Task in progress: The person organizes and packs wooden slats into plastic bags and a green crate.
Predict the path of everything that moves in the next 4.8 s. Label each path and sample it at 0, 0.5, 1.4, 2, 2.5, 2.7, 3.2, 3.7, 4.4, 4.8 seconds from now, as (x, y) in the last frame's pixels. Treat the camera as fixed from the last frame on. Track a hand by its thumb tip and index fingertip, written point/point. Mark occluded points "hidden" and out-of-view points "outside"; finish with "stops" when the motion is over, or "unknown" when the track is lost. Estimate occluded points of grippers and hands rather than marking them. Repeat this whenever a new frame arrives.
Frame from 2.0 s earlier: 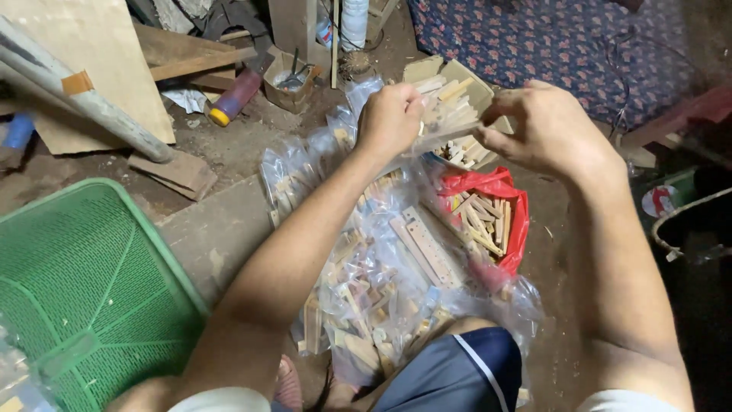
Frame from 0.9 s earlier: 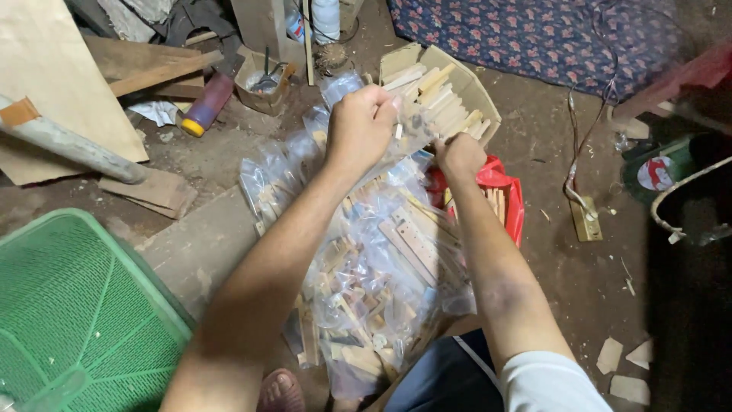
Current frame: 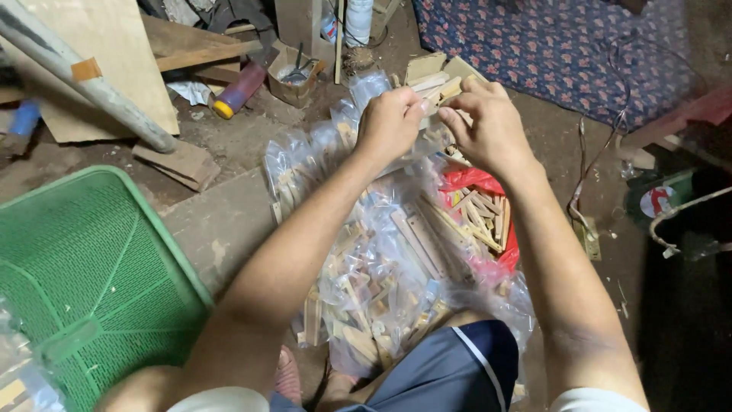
clear plastic bag of wooden slats: (412, 147) (406, 141) (371, 210) (381, 246) (353, 246) (343, 249) (363, 264) (353, 272) (225, 252) (44, 343)
left hand: (421, 106)/(418, 113) (407, 101)/(407, 110) (403, 97)/(420, 109) (334, 286)/(361, 256) (334, 313)/(333, 296) (343, 324)/(333, 295) (318, 310)/(326, 278) (321, 303)/(321, 264) (190, 270)/(201, 268) outside
right hand: (443, 116)/(451, 110) (463, 126)/(466, 107) (364, 259)/(365, 225) (391, 262)/(394, 249) (356, 300)/(367, 277) (346, 298)/(358, 268) (413, 223)/(392, 201) (359, 269)/(366, 291) (289, 279)/(285, 279) (94, 345)/(111, 347)

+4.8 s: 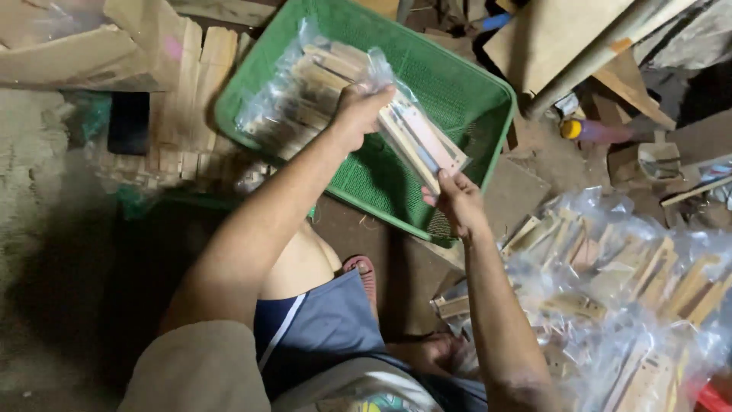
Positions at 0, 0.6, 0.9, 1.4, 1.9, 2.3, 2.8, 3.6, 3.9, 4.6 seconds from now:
clear plastic bag of wooden slats: (416, 132) (322, 107) (342, 100) stops
clear plastic bag of wooden slats: hidden hidden hidden hidden outside outside outside (690, 367) (675, 356) (673, 368)
left hand: (401, 86)/(384, 89) (289, 81)/(272, 81) (342, 81)/(321, 70) (571, 247)/(573, 219) (677, 390)/(693, 367) (669, 373)/(680, 348) outside (685, 330)/(666, 323) (691, 334)/(674, 330) (690, 340)/(662, 330)
right hand: (442, 165)/(436, 174) (348, 127)/(351, 127) (398, 154)/(400, 151) (613, 318)/(607, 310) outside outside outside (705, 377)/(704, 375) (669, 381)/(719, 371) (683, 401)/(688, 411)

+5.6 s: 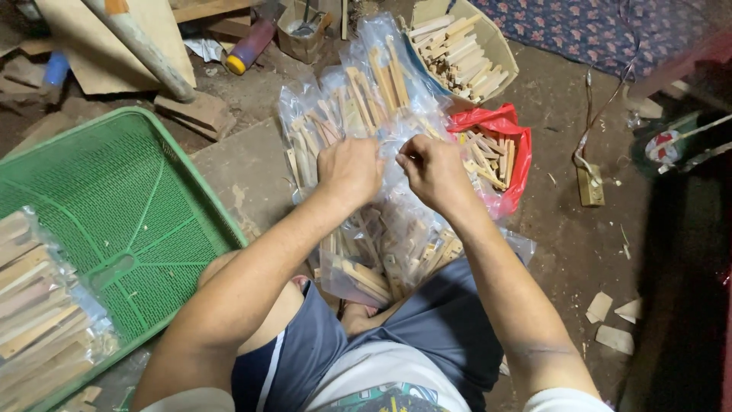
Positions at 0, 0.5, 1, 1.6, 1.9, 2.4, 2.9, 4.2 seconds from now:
clear plastic bag of wooden slats: (391, 177) (398, 170) (396, 170) (405, 158) (406, 160) (407, 156) (399, 155) (408, 156)
thin wooden slat: hidden hidden hidden hidden hidden hidden (504, 187) (433, 137)
left hand: (379, 161)/(370, 161) (380, 148)/(373, 152) (382, 138)/(375, 150) (392, 123)/(392, 124) (393, 125)/(395, 123) (395, 127)/(398, 125) (389, 118)/(391, 125) (414, 116)/(417, 114)
right hand: (402, 160)/(404, 159) (423, 159)/(414, 145) (407, 177)/(420, 180) (514, 154)/(512, 153) (498, 178)/(497, 172) (497, 194)/(502, 186) (505, 199)/(500, 190) (459, 132)/(471, 130)

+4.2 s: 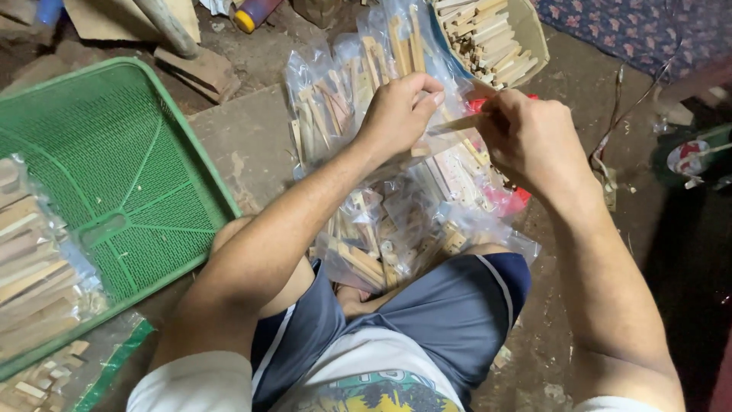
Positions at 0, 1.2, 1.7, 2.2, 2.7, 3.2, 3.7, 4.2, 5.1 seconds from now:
clear plastic bag of wooden slats: (426, 143) (411, 149) (427, 145) (429, 149) (432, 145) (421, 147) (411, 149) stops
thin wooden slat: (455, 125) (429, 130) hidden hidden hidden hidden hidden hidden hidden
pale yellow wooden slat: hidden hidden hidden (528, 149) (526, 151) (560, 106) (423, 133) hidden hidden
left hand: (436, 98)/(440, 97) (433, 103)/(439, 88) (428, 124)/(430, 123) (429, 116)/(433, 114) (429, 117)/(433, 115) (431, 104)/(431, 110) (432, 106)/(437, 106) (426, 110)/(430, 112) (411, 112)/(411, 117)
right hand: (486, 122)/(499, 121) (438, 134)/(442, 138) (494, 102)/(488, 105) (512, 179)/(514, 178) (509, 179)/(511, 178) (617, 126)/(616, 124) (433, 135)/(438, 140) (414, 100)/(402, 105) (434, 115)/(430, 111)

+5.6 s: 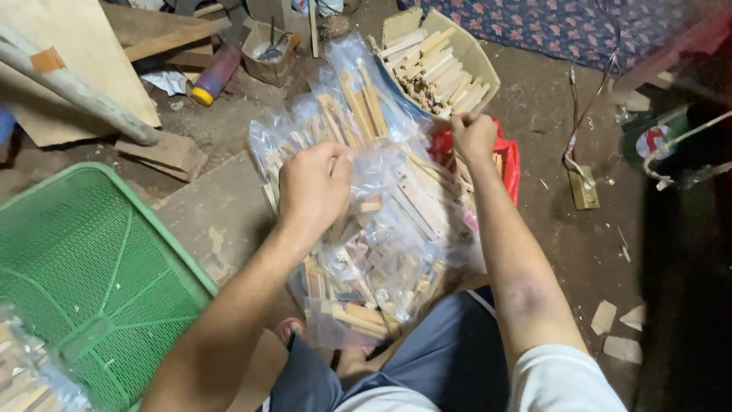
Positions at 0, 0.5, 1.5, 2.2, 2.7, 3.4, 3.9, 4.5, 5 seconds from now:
clear plastic bag of wooden slats: (364, 189) (365, 189) (363, 102) (364, 113) (358, 112) (366, 93) (366, 119) (382, 161) (315, 220)
thin wooden slat: hidden hidden (457, 89) (413, 69) (462, 64) hidden hidden hidden hidden
thin wooden slat: hidden hidden hidden hidden hidden (440, 71) (386, 80) hidden hidden
left hand: (347, 161)/(352, 158) (349, 164)/(354, 162) (357, 66)/(360, 65) (360, 69)/(362, 78) (350, 72)/(353, 80) (360, 65)/(367, 64) (364, 69)/(366, 79) (371, 125)/(379, 121) (280, 241)/(298, 240)
right hand: (454, 119)/(455, 119) (453, 103)/(459, 103) (437, 96)/(455, 103) (450, 54)/(452, 50) (465, 33)/(462, 44) (430, 63)/(436, 58) (401, 79)/(400, 60) (355, 178)/(383, 139) (336, 142)/(308, 92)

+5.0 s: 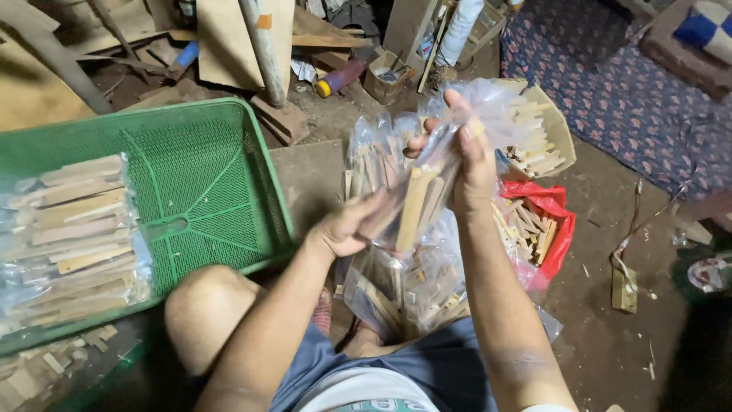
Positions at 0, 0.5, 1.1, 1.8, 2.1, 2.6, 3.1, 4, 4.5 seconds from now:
clear plastic bag of wooden slats: (426, 183) (434, 157) (431, 202) (414, 195) (413, 198) (405, 214) (375, 217) (222, 204) (215, 266)
left hand: (400, 185)/(408, 193) (405, 219)/(407, 206) (416, 257)/(407, 234) (404, 229)/(393, 232) (398, 216)/(397, 215) (408, 223)/(394, 218) (355, 184)/(362, 182) (150, 192)/(169, 191) (162, 268)/(149, 273)
right hand: (468, 129)/(452, 94) (429, 187)/(437, 172) (457, 174)/(444, 161) (437, 184)/(429, 188) (426, 198)/(429, 200) (422, 203)/(422, 208) (411, 206)/(408, 209) (284, 221)/(282, 222) (256, 254)/(260, 247)

